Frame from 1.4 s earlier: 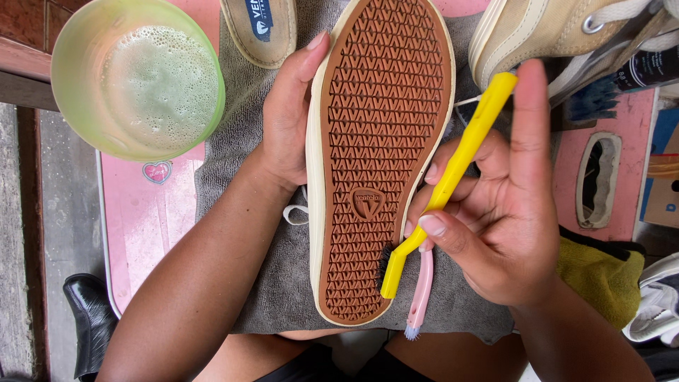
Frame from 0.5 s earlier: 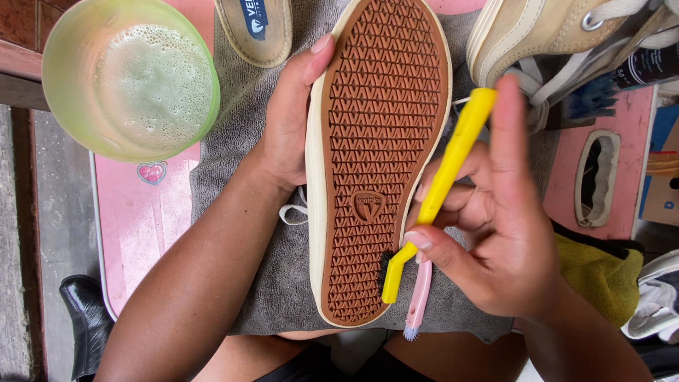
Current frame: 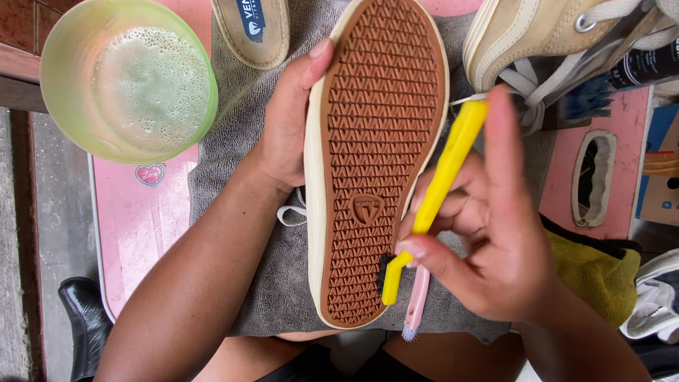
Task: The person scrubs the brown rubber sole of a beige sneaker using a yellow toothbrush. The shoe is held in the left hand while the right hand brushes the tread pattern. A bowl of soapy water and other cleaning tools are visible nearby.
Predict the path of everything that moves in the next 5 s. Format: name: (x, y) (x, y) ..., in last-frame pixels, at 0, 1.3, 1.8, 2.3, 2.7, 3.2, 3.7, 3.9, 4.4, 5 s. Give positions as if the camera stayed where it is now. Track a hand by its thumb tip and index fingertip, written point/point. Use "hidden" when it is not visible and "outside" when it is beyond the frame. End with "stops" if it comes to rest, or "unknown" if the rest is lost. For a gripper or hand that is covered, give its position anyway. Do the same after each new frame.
yellow brush with black bristles: (434, 199) (446, 226) (431, 255) (426, 255) (423, 262) (419, 261) (446, 261) (465, 239) (424, 254) (417, 256)
left hand: (324, 47)/(385, 63) (314, 42)/(379, 53) (313, 39)/(381, 52) (315, 41)/(386, 53) (321, 45)/(391, 65) (311, 42)/(380, 50) (317, 46)/(383, 55) (309, 46)/(378, 46) (310, 44)/(374, 52) (307, 45)/(374, 54)
right hand: (412, 242)/(510, 100) (425, 241)/(435, 130) (391, 285)/(392, 235) (393, 287)/(397, 221) (397, 279)/(399, 233) (384, 281)/(398, 262) (409, 264)/(404, 242) (434, 242)/(434, 220) (383, 281)/(394, 223) (384, 284)/(394, 215)

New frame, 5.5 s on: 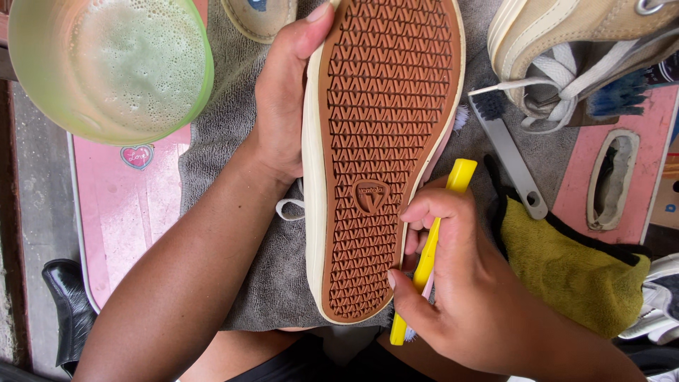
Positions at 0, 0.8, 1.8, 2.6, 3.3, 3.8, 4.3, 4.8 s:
yellow brush with black bristles: (429, 254) (457, 249) (566, 200) (477, 225) (450, 211) stops
left hand: (326, 12)/(402, 25) (328, 16)/(404, 23) (328, 19)/(398, 23) (315, 21)/(381, 23) (320, 17)/(385, 25) (321, 21)/(392, 29) (320, 24)/(383, 31) (318, 23)/(368, 38)
right hand: (403, 271)/(411, 221) (427, 255)/(417, 226) (529, 215)/(562, 169) (458, 187)/(455, 193) (458, 190)/(463, 201) (396, 283)/(428, 272) (458, 186)/(493, 215) (456, 213)/(462, 213)

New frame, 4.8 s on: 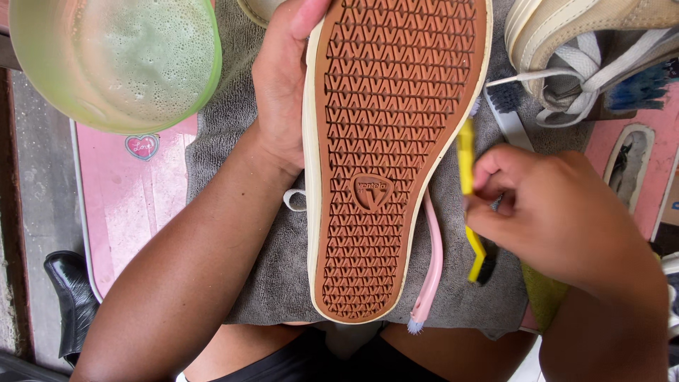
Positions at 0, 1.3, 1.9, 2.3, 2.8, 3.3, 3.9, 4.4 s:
yellow brush with black bristles: (470, 202) (498, 272) (478, 271) (554, 224) (489, 263) (488, 288) (514, 281) (503, 277)
left hand: outside/(378, 9) outside/(405, 1) outside/(411, 2) outside outside outside stops
right hand: (476, 210)/(483, 210) (464, 294)/(470, 281) (457, 288)/(456, 276) (497, 255)/(507, 233) (460, 287)/(462, 271) (450, 309)/(454, 292) (471, 295)/(475, 282) (461, 296)/(466, 283)

